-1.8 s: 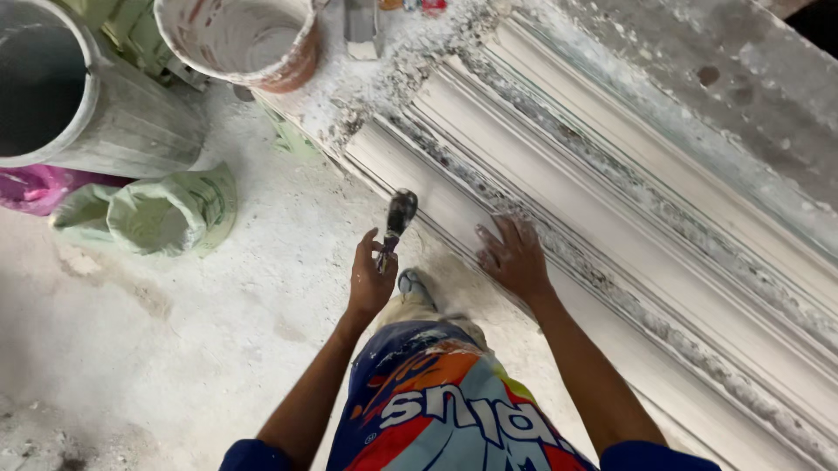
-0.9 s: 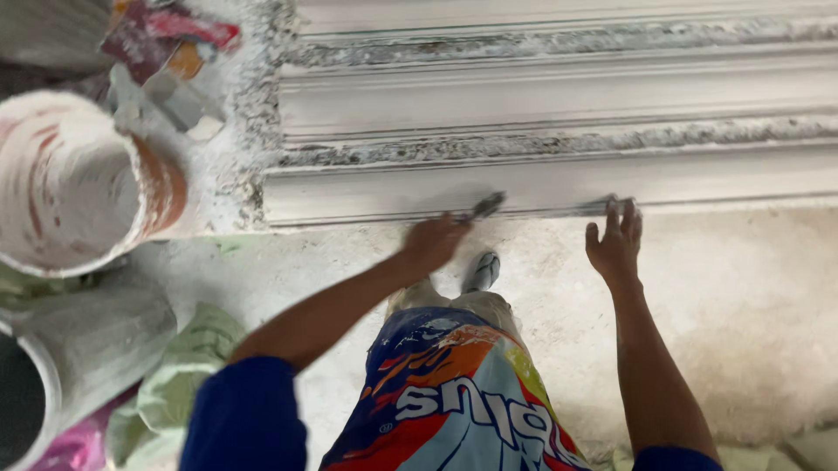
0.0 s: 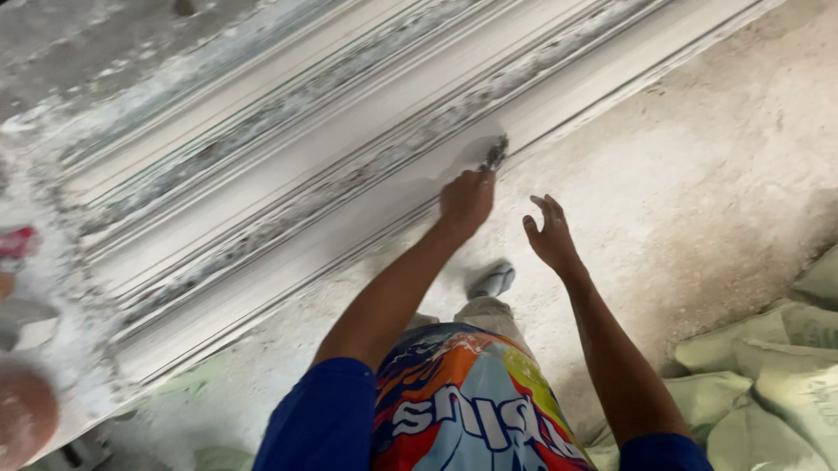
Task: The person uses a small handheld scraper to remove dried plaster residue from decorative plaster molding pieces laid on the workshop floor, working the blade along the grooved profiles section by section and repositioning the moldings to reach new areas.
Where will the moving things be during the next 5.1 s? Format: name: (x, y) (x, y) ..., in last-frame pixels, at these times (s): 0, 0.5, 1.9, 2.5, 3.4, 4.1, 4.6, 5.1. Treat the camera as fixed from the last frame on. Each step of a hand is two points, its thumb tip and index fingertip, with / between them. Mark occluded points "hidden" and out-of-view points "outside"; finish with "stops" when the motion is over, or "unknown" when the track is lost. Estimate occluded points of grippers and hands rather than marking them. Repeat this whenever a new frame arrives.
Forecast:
small metal scraper: (492, 158) (493, 156) (605, 98) (699, 38) outside outside outside outside
left hand: (494, 175)/(489, 186) (482, 184)/(484, 175) (594, 125)/(596, 116) (691, 63)/(688, 57) outside outside outside outside
right hand: (520, 213)/(528, 189) (623, 171)/(625, 153) (694, 103)/(694, 89) (792, 74)/(787, 63) outside outside outside outside

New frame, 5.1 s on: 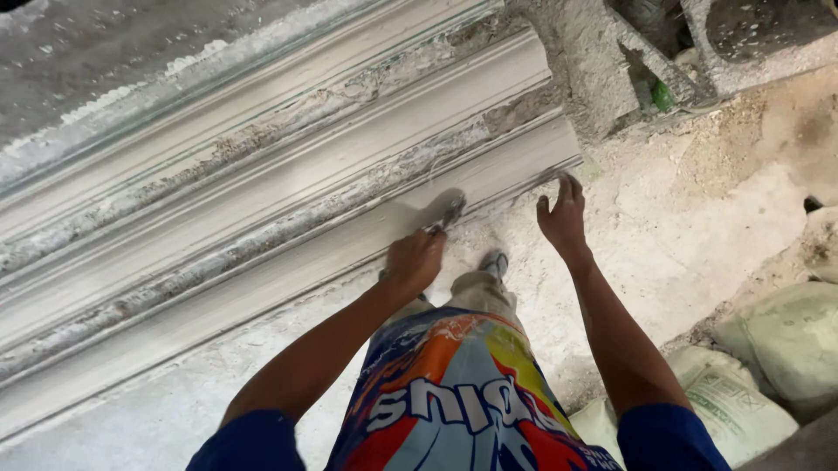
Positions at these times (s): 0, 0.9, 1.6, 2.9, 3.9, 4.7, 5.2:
small metal scraper: (446, 217) (520, 228) (430, 279) outside outside outside outside
left hand: (442, 241)/(442, 238) (509, 251)/(520, 227) (441, 302)/(438, 297) outside outside outside outside
right hand: (539, 190)/(559, 159) (593, 172)/(589, 167) (519, 147)/(523, 149) (56, 459)/(73, 447) outside outside outside

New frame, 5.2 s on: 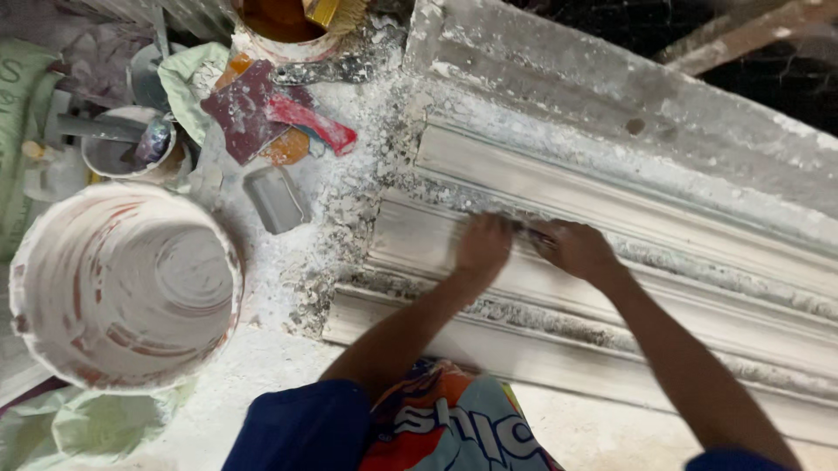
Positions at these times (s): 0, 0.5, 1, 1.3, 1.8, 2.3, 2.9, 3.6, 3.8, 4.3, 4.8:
small metal scraper: (526, 232) (409, 201) (466, 205) (455, 222) (505, 226) (584, 248) (655, 270) (741, 295) (772, 304) outside outside
left hand: (503, 237)/(500, 221) (388, 211)/(382, 198) (460, 229)/(456, 208) (422, 217)/(433, 204) (478, 209)/(489, 207) (570, 236)/(573, 233) (640, 256)/(639, 252) (723, 283)/(730, 280) (748, 289)/(760, 288) (827, 317)/(837, 312) outside
right hand: (535, 244)/(529, 219) (420, 210)/(411, 193) (492, 301)/(496, 269) (612, 328)/(634, 317) (603, 325)/(633, 318) (602, 323)/(628, 320) (586, 325)/(612, 314) (741, 367)/(765, 362) (744, 368)/(762, 363) (801, 414)/(824, 401) outside

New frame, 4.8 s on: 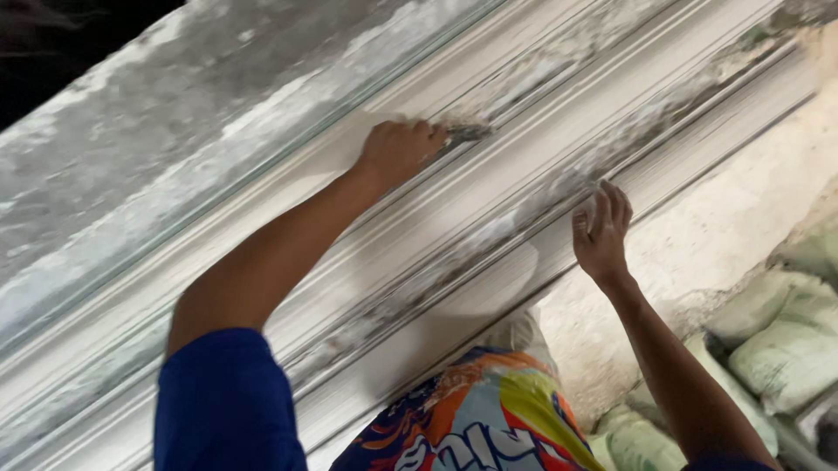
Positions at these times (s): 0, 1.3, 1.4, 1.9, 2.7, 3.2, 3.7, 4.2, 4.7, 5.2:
small metal scraper: (462, 132) (536, 64) (514, 76) (525, 100) (655, 11) (528, 90) (565, 78) (581, 64) (657, 10) outside
left hand: (426, 146)/(445, 122) (508, 105)/(519, 70) (489, 120)/(503, 86) (502, 140)/(518, 117) (624, 47)/(642, 9) (515, 119)/(512, 102) (532, 94)/(541, 79) (535, 90)/(559, 63) (629, 23)/(637, 14) outside
right hand: (580, 211)/(595, 188) outside/(726, 14) outside/(745, 19) (755, 30)/(743, 44) (748, 31)/(747, 48) outside/(735, 4) (708, 80)/(717, 51) stops

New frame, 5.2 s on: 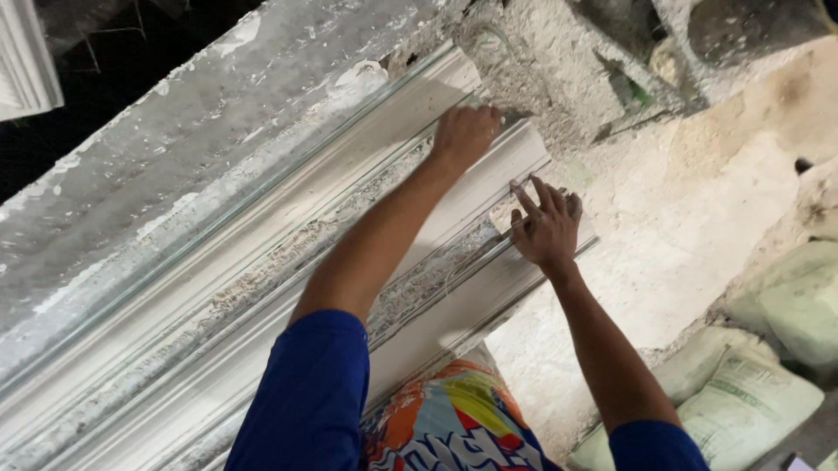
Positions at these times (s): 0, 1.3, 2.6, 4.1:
small metal scraper: (508, 115) outside outside outside
left hand: (498, 114)/(495, 112) outside outside outside
right hand: (516, 214)/(516, 184) outside outside outside

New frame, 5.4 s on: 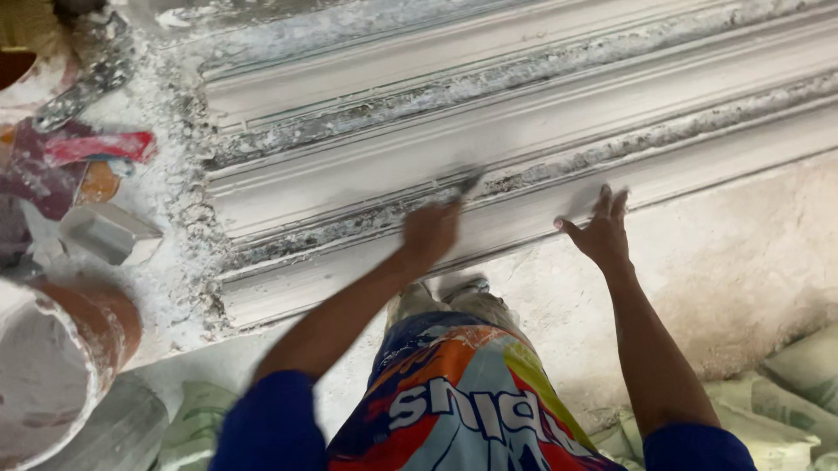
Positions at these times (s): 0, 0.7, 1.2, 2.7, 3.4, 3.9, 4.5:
small metal scraper: (465, 187) (517, 173) (475, 181) (745, 111) (831, 78) outside outside
left hand: (453, 211)/(458, 203) (511, 193)/(509, 193) (462, 203)/(468, 194) (739, 130)/(731, 129) (818, 96)/(813, 97) outside outside
right hand: (550, 223)/(611, 181) (546, 227)/(606, 190) (628, 213)/(664, 187) (691, 185)/(737, 162) outside (826, 140)/outside outside

